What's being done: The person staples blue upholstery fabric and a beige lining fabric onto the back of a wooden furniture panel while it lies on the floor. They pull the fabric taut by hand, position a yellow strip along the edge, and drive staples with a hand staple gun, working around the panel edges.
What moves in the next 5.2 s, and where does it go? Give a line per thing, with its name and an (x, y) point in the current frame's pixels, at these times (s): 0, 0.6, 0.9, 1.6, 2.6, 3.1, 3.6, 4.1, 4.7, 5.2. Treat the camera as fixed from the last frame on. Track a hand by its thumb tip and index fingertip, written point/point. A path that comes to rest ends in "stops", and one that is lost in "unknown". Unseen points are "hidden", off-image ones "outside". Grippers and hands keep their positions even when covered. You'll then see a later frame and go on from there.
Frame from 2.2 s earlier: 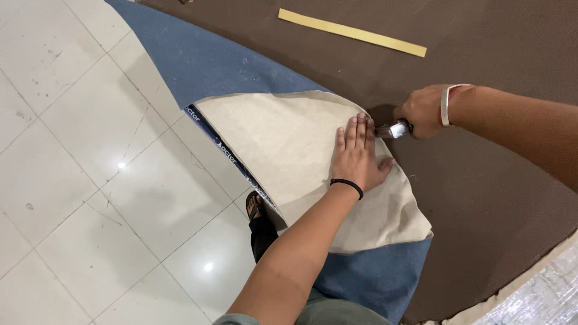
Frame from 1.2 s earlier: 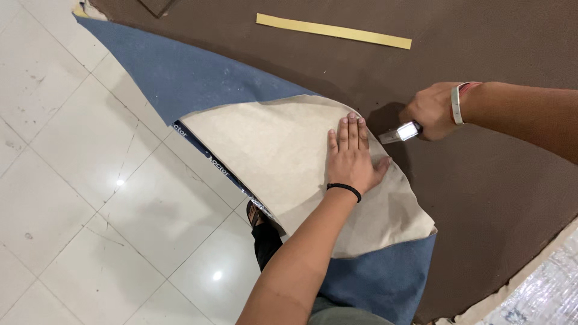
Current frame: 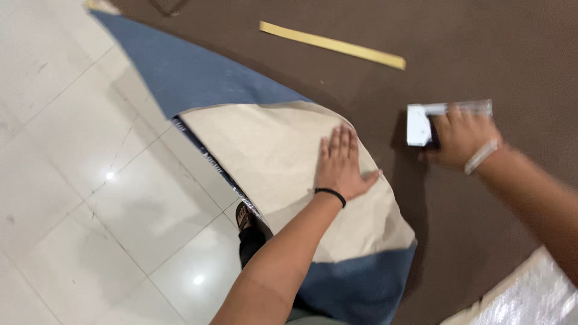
silver staple gun with red handle: (433, 121) (424, 126) (424, 126) (424, 126) (321, 149) (331, 144) (310, 132) (304, 122) (297, 101) (301, 86)
blue upholstery fabric with beige backing: (284, 167) (313, 154) (279, 142) (292, 155) (273, 154) (272, 156) (266, 148) (265, 147) (276, 162) (288, 164)
short yellow strip: (332, 44) (332, 44) (332, 44) (332, 44) (332, 44) (332, 44) (332, 44) (332, 44) (352, 56) (350, 31)
left hand: (378, 172)/(349, 129) (311, 169)/(305, 146) (239, 145)/(214, 128) (293, 102)/(299, 69) (296, 69)/(304, 37) (294, 75)/(303, 46) (295, 75)/(305, 45) (295, 71)/(305, 46) (294, 70)/(298, 61) (287, 51)/(298, 39)
right hand: (425, 158)/(442, 113) (260, 102)/(278, 75) (260, 65)/(278, 67) (362, 127)/(385, 115) (320, 155)/(318, 163) (326, 151)/(325, 163) (308, 140)/(307, 150) (297, 130)/(299, 136) (291, 111)/(297, 121) (291, 101)/(295, 109)

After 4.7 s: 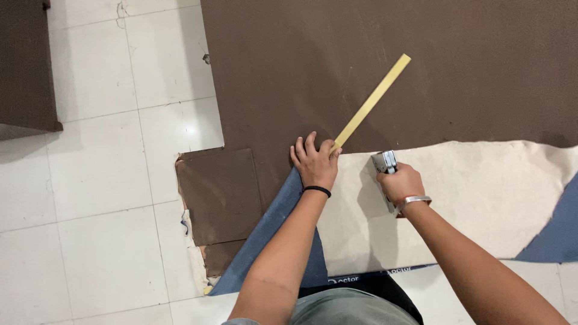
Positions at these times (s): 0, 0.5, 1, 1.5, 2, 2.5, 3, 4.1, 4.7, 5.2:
silver staple gun with red handle: (387, 170) (378, 160) (380, 151) (371, 190) (378, 202) stops
blue upholstery fabric with beige backing: (424, 217) (439, 211) (387, 217) (421, 225) (368, 286) (285, 255) (278, 279) (288, 255) (281, 233) (260, 240)
short yellow strip: (370, 102) (342, 103) stops
left hand: (339, 152)/(331, 144) (326, 150)/(324, 136) (310, 268)/(312, 248) (246, 289)/(224, 278) (195, 290)/(183, 288) (234, 269)/(231, 265) (238, 262)/(230, 255) (227, 247)/(230, 242) (224, 226)/(225, 224) (224, 232)/(217, 224)
right hand: (379, 176)/(385, 175) (373, 172)/(375, 171) (371, 161)/(376, 165) (351, 213)/(345, 182) (238, 217)/(219, 210) (228, 228)/(206, 224) (215, 267)/(208, 257) (251, 234)/(218, 207) (227, 218)/(201, 199) (206, 186)/(207, 188)

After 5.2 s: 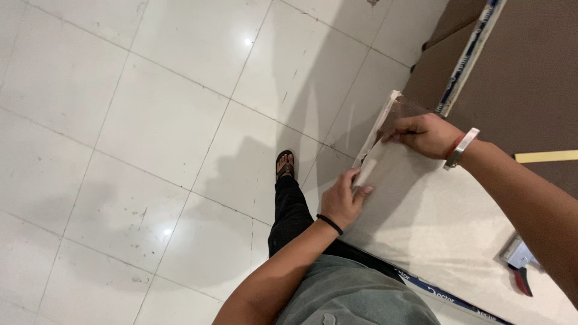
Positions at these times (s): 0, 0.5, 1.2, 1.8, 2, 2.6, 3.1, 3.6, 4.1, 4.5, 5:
silver staple gun with red handle: (518, 258) (518, 258) (518, 258) (518, 258) (518, 258) (519, 245) (396, 174) (382, 163) (383, 162) (382, 172) (387, 175)
blue upholstery fabric with beige backing: (452, 230) (460, 232) (445, 228) (436, 225) (450, 235) (488, 269) stops
left hand: (367, 188)/(356, 174) (360, 170)/(353, 164) (342, 164)/(342, 159) (363, 149)/(352, 136) (371, 154)/(368, 146) (327, 152)/(329, 144) (365, 150)/(372, 135) (369, 165)/(370, 139) (371, 173)/(369, 142) (372, 175)/(369, 141) (370, 180)/(368, 145)
right hand: (393, 139)/(383, 139) (384, 135)/(387, 129) (380, 127)/(380, 126) (382, 135)/(397, 135) (395, 134)/(408, 135) (485, 265)/(521, 246) (406, 196)/(407, 172) (394, 180)/(401, 172) (392, 176)/(395, 168) (394, 187)/(398, 176) (401, 195)/(400, 177)

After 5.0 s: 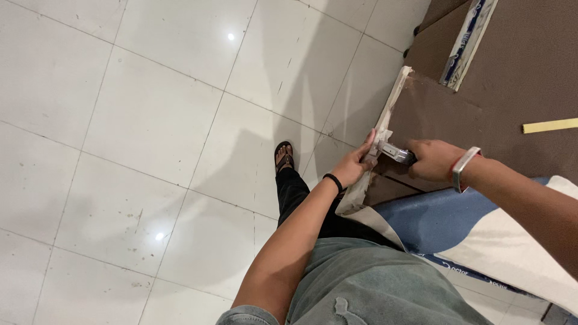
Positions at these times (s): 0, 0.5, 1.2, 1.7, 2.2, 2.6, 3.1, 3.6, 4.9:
silver staple gun with red handle: (397, 153) (411, 148) (392, 148) (391, 144) (395, 153) (389, 160) (412, 112) (412, 101) (405, 112)
left hand: (378, 161)/(374, 126) (370, 156)/(367, 136) (376, 151)/(371, 150) (377, 153)/(367, 144) (374, 154)/(372, 145) (370, 155)/(370, 150) (389, 112)/(384, 100) (390, 126)/(387, 97) (386, 135)/(383, 104)
right hand: (411, 173)/(408, 156) (410, 168)/(401, 158) (410, 163)/(407, 153) (416, 149)/(411, 146) (416, 172)/(414, 163) (402, 173)/(403, 163) (414, 137)/(426, 124) (418, 121)/(426, 110) (413, 130)/(421, 125)

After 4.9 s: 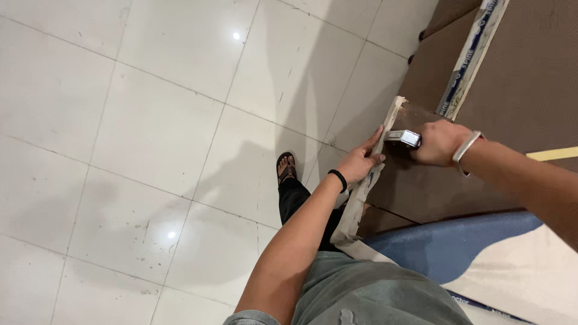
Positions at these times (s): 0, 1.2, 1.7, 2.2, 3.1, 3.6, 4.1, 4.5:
silver staple gun with red handle: (404, 138) (374, 211) (466, 150) (472, 163) (472, 163) (472, 163) (472, 163) (447, 150)
blue upholstery fabric with beige backing: (506, 271) (506, 271) (489, 286) (529, 307) (479, 264) (468, 248) (470, 245) (476, 229)
left hand: (386, 159)/(382, 126) (350, 192)/(365, 183) (322, 221)/(328, 212) (347, 205)/(347, 201) (345, 198)/(339, 193) (385, 200)/(373, 191) (392, 147)/(386, 141) (395, 153)/(388, 143)
right hand: (413, 155)/(422, 148) (377, 221)/(382, 210) (453, 177)/(477, 150) (400, 275)/(418, 224) (450, 141)/(458, 133) (423, 127)/(417, 124) (417, 131)/(422, 124) (437, 165)/(446, 142)

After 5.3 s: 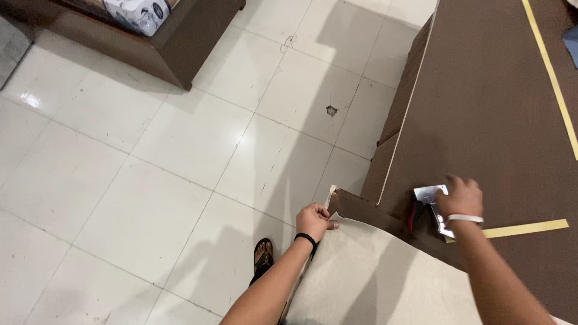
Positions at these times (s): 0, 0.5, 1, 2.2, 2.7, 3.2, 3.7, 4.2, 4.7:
silver staple gun with red handle: (433, 206) (434, 210) (434, 210) (434, 210) (434, 210) (436, 201) (354, 224) (350, 223) (342, 217)
blue upholstery fabric with beige backing: (388, 280) (396, 304) (399, 301) (393, 308) (387, 317) (414, 313) (408, 321) (403, 317) (402, 312)
left hand: (339, 225)/(327, 219) (339, 220)/(333, 212) (322, 261)/(314, 259) (325, 230)/(319, 226) (331, 222)/(323, 224) (334, 213)/(327, 226) (339, 215)/(332, 227) (335, 216)/(333, 229) (331, 216)/(333, 229)
right hand: (433, 190)/(438, 179) (339, 224)/(342, 217) (331, 212)/(330, 208) (332, 217)/(333, 211) (337, 205)/(341, 202) (421, 221)/(449, 218) (360, 244)/(372, 237) (372, 250)/(372, 235) (352, 237)/(363, 232)

